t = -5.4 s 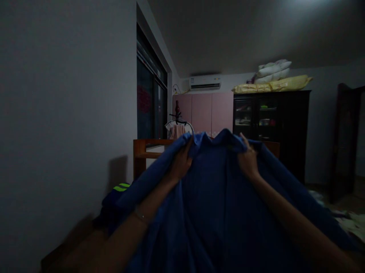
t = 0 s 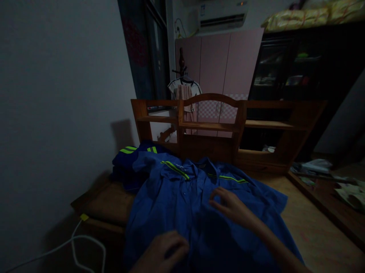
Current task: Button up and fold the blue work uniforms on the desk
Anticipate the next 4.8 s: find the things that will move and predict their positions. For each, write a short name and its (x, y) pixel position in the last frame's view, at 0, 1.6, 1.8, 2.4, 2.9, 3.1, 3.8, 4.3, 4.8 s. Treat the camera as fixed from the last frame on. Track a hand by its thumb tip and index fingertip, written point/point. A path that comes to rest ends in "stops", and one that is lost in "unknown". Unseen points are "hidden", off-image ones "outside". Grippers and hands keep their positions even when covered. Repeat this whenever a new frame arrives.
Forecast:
blue short-sleeved work shirt: (197, 212) (202, 203) (201, 202) (197, 206) (198, 207) (200, 209) (216, 211) stops
left hand: (187, 247)/(190, 250) (198, 179)/(195, 172) (199, 174)/(199, 170) outside/(195, 245) unknown
right hand: (212, 201)/(212, 201) (208, 172)/(211, 174) (204, 169)/(206, 173) (214, 245)/(204, 224) (239, 227)/(232, 214) (267, 188)/(272, 183) (292, 174)/(291, 171) (253, 172)/(252, 165) (204, 202)/(200, 187)

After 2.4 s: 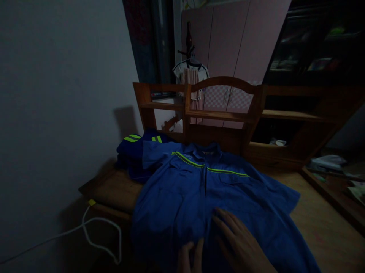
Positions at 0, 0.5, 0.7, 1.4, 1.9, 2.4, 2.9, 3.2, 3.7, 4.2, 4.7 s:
blue short-sleeved work shirt: (204, 199) (207, 200) (208, 201) (223, 203) (229, 204) (227, 205) (225, 203) (221, 203) (223, 203) (222, 199) (223, 199)
right hand: (222, 238)/(213, 218) (251, 224)/(243, 210) (282, 185)/(287, 179) (310, 171)/(308, 168) (268, 167)/(267, 159) (212, 195)/(208, 180) (230, 177)/(227, 166) (228, 194)/(231, 175) unknown

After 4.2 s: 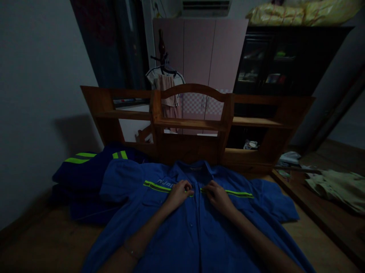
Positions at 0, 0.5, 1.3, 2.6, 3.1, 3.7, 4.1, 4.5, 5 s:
blue short-sleeved work shirt: (198, 224) (200, 224) (197, 226) (197, 232) (197, 234) (197, 235) (198, 237) (197, 236) (197, 233)
left hand: (193, 192)/(192, 189) (194, 188)/(192, 187) (197, 186)/(197, 186) (198, 189)/(195, 190) (197, 194)/(195, 193) stops
right hand: (208, 192)/(202, 190) (205, 184)/(201, 183) (202, 187)/(199, 186) (200, 188)/(199, 190) stops

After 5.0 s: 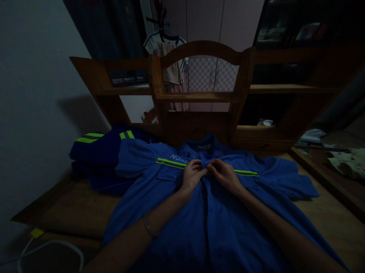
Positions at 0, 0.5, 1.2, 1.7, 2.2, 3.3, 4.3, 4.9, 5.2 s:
blue short-sleeved work shirt: (206, 205) (205, 206) (206, 206) (206, 207) (206, 206) (205, 202) (206, 204) (205, 197) (206, 197)
left hand: (209, 170)/(203, 162) (209, 172)/(211, 168) (209, 170)/(208, 172) (206, 168)/(205, 171) (204, 164)/(206, 166) (197, 160)/(198, 155) (213, 193)/(206, 191) (207, 182)/(204, 185) (210, 182)/(205, 184)
right hand: (211, 166)/(209, 168) (213, 168)/(212, 170) (211, 167)/(212, 169) (212, 167)/(212, 168) (214, 165)/(212, 164) (215, 166)/(218, 161) (216, 194)/(214, 198) (214, 187)/(212, 194) (212, 188)/(215, 201)

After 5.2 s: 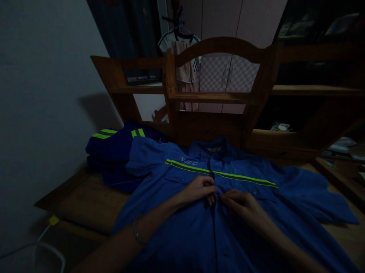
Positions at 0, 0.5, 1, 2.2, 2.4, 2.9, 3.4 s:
blue short-sleeved work shirt: (216, 206) (215, 209) (218, 211) (219, 212) (227, 211) (221, 219) (222, 223)
left hand: (221, 190)/(215, 191) (213, 205)/(213, 200) (214, 195)/(219, 196) (222, 197)/(219, 195) (228, 192)/(222, 189) (227, 196)/(220, 199) (228, 200)/(222, 201)
right hand: (223, 197)/(226, 211) (225, 205)/(222, 204) (227, 200)/(222, 198) (227, 196)/(226, 197) (234, 189)/(231, 191) (230, 205)/(229, 200) (233, 204)/(229, 202)

